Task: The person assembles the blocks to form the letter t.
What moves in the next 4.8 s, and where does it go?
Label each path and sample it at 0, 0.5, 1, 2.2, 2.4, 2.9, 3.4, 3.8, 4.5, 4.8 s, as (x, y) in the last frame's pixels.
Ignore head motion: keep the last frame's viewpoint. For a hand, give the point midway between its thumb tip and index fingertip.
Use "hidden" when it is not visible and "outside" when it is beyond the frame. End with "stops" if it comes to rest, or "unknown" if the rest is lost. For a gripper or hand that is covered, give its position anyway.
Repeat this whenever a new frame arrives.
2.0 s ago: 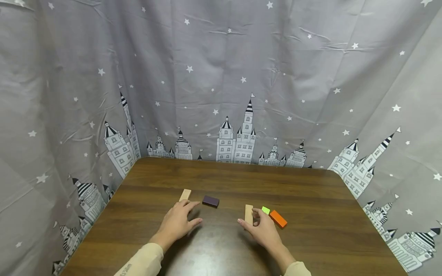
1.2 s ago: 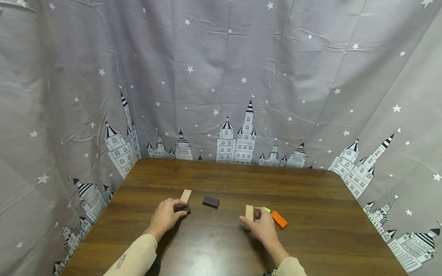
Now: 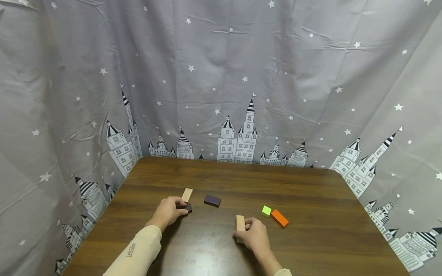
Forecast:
long light wooden block: (240, 226) (234, 233) (234, 234) stops
dark purple block: (186, 207) (186, 207) (186, 208) (185, 208) (185, 207) (185, 207) (185, 207) (185, 207) (206, 212) (218, 214)
left hand: (179, 209) (179, 208) (179, 209) (179, 208) (179, 208) (179, 209) (179, 209) (179, 209) (201, 212) (212, 214)
right hand: (231, 227) (223, 235) (223, 234) (255, 213) (262, 212) (267, 215) stops

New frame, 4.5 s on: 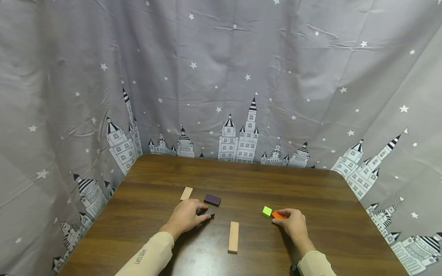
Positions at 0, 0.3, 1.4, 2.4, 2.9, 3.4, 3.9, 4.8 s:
dark purple block: (207, 212) (219, 214) (231, 217) stops
dark purple block: (212, 200) (212, 200) (212, 200) (212, 200) (212, 200) (212, 200) (214, 202) (225, 203)
left hand: (201, 211) (212, 214) (223, 216) (228, 221) (222, 205) (209, 197) (204, 199) (216, 204)

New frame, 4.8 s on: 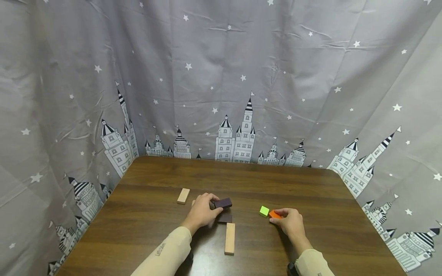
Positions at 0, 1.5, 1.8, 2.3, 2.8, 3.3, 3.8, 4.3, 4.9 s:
dark purple block: (222, 204) (240, 220) stops
left hand: (213, 204) (230, 218) (229, 217) (226, 220) (228, 220) (228, 220) (227, 219) (219, 210) (226, 222)

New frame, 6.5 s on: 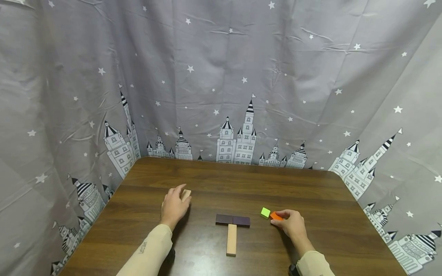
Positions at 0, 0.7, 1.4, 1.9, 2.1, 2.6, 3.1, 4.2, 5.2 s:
short light wooden block: (186, 195) (187, 198) (192, 200) (204, 200) (214, 201) (228, 204) (233, 206) stops
left hand: (180, 190) (179, 195) (185, 199) (196, 197) (205, 199) (219, 200) (225, 202) (225, 206) (225, 211)

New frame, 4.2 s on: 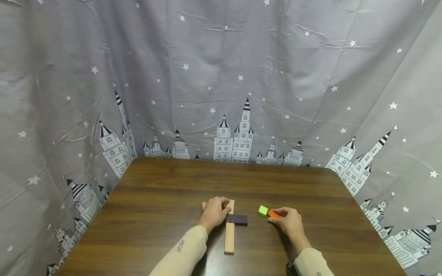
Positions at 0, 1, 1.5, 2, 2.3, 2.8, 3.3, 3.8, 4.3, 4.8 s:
small lime green block: (263, 210) (263, 210) (263, 210) (263, 210) (263, 210) (260, 212) (251, 222) (237, 251) (230, 262) (230, 261)
left hand: (222, 205) (223, 210) (223, 217) stops
right hand: (263, 215) (263, 214) (264, 214) (260, 213) (255, 211) (251, 213) (243, 224) (230, 252) (222, 265) (222, 265)

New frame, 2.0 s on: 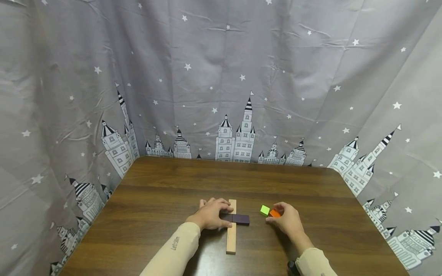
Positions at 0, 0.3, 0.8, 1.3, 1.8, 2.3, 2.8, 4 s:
small lime green block: (265, 210) (265, 210) (262, 212) (253, 222) (239, 251) (231, 262) stops
right hand: (262, 213) (257, 211) (253, 213) (245, 224) (232, 252) (224, 264) (224, 265) (267, 215)

